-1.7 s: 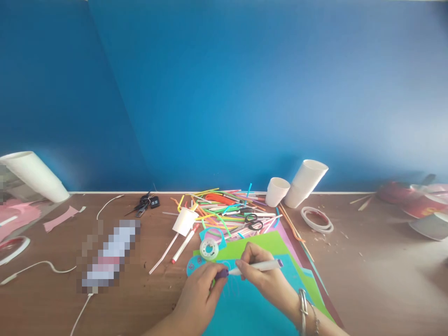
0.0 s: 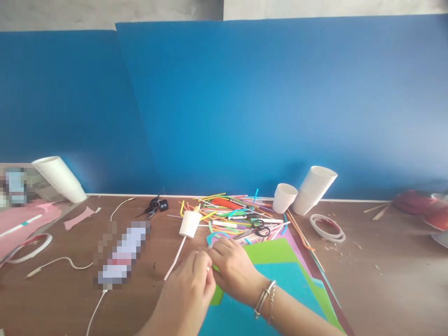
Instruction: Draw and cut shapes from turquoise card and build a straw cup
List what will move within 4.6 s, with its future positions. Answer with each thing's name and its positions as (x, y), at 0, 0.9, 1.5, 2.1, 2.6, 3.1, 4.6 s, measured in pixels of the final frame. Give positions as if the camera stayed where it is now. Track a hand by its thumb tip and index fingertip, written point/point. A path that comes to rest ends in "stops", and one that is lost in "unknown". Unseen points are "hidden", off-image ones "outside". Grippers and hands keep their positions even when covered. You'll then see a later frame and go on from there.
white marker with red end: hidden (259, 234) (270, 268) stops
left hand: (201, 267)/(207, 273) (229, 261)/(236, 255) (244, 315)/(251, 305) (244, 315)/(252, 305) (244, 318)/(251, 306) stops
right hand: (210, 261)/(205, 258) (258, 227)/(253, 238) (251, 259)/(261, 269) (250, 261)/(260, 269) (249, 262)/(258, 271) (252, 262)/(262, 271) (253, 263)/(262, 271)

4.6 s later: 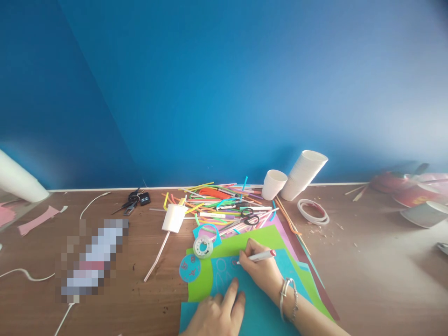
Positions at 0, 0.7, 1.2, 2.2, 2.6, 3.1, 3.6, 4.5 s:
white marker with red end: (258, 257) (249, 247) (241, 254) (241, 257) (241, 255) (243, 254) (241, 257) (261, 253)
left hand: (231, 309)/(240, 293) (233, 308)/(241, 293) (227, 302)/(233, 297) (226, 303)/(233, 298) (227, 304)/(233, 299) (228, 305)/(233, 298) (227, 304)/(233, 298) (229, 302)/(230, 301)
right hand: (241, 253)/(250, 261) (234, 243)/(244, 251) (228, 250)/(237, 257) (228, 252)/(237, 259) (228, 251)/(237, 258) (230, 251)/(239, 258) (229, 255)/(237, 260) (245, 247)/(254, 254)

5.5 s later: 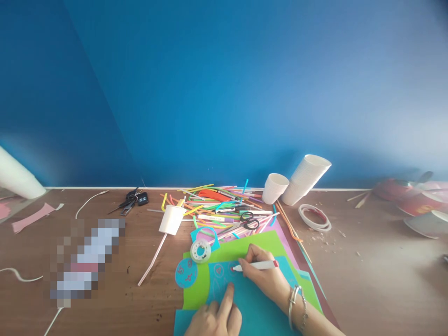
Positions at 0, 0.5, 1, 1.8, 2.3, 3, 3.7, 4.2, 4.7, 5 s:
white marker with red end: (256, 266) (256, 265) (256, 264) (258, 264) (258, 265) (259, 262) (242, 261) stops
left hand: (227, 309)/(227, 311) (227, 310)/(228, 310) (226, 310)/(227, 309) (226, 310)/(226, 309) (225, 310)/(229, 309) (225, 310)/(227, 308) (226, 309)/(230, 304) stops
right hand: (240, 260)/(250, 268) (241, 259)/(250, 267) (240, 258)/(250, 266) (242, 258)/(252, 266) (243, 258)/(253, 267) (245, 254)/(254, 264) (228, 255)/(237, 262) stops

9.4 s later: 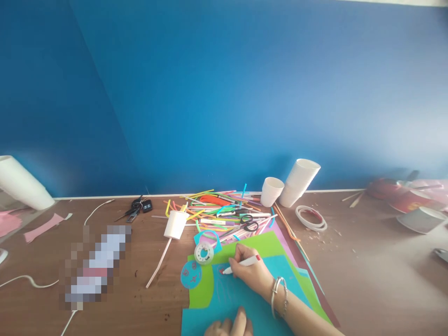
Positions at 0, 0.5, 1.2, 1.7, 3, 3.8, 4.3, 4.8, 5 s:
white marker with red end: (242, 264) (245, 257) (248, 270) (250, 281) (251, 283) (245, 251) (245, 255) (246, 265) (247, 268)
right hand: (231, 261)/(238, 265) (234, 250)/(241, 256) (235, 264)/(244, 271) (237, 275)/(246, 281) (238, 279)/(246, 284) (234, 246)/(242, 251) (233, 250)/(242, 255) (233, 260)/(243, 264) (234, 263)/(243, 268)

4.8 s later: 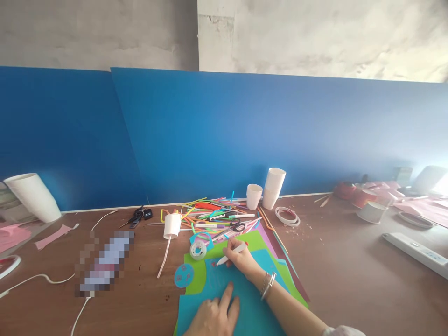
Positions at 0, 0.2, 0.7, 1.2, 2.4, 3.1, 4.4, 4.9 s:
white marker with red end: (232, 253) (233, 256) (234, 262) (234, 271) (238, 241) (230, 261) (223, 222) (213, 221)
red marker cap: hidden hidden hidden hidden (215, 284) (212, 265) (214, 221) hidden
left hand: (228, 314)/(236, 296) (228, 317)/(236, 301) (228, 329)/(237, 309) outside/(239, 322) (221, 286)/(230, 278) (213, 270)/(214, 242) unknown
right hand: (222, 250)/(231, 253) (223, 252)/(230, 256) (224, 259)/(231, 262) (224, 267)/(232, 271) (231, 231)/(235, 243) (215, 256)/(225, 262) (234, 224)/(227, 223) (214, 226)/(212, 230)

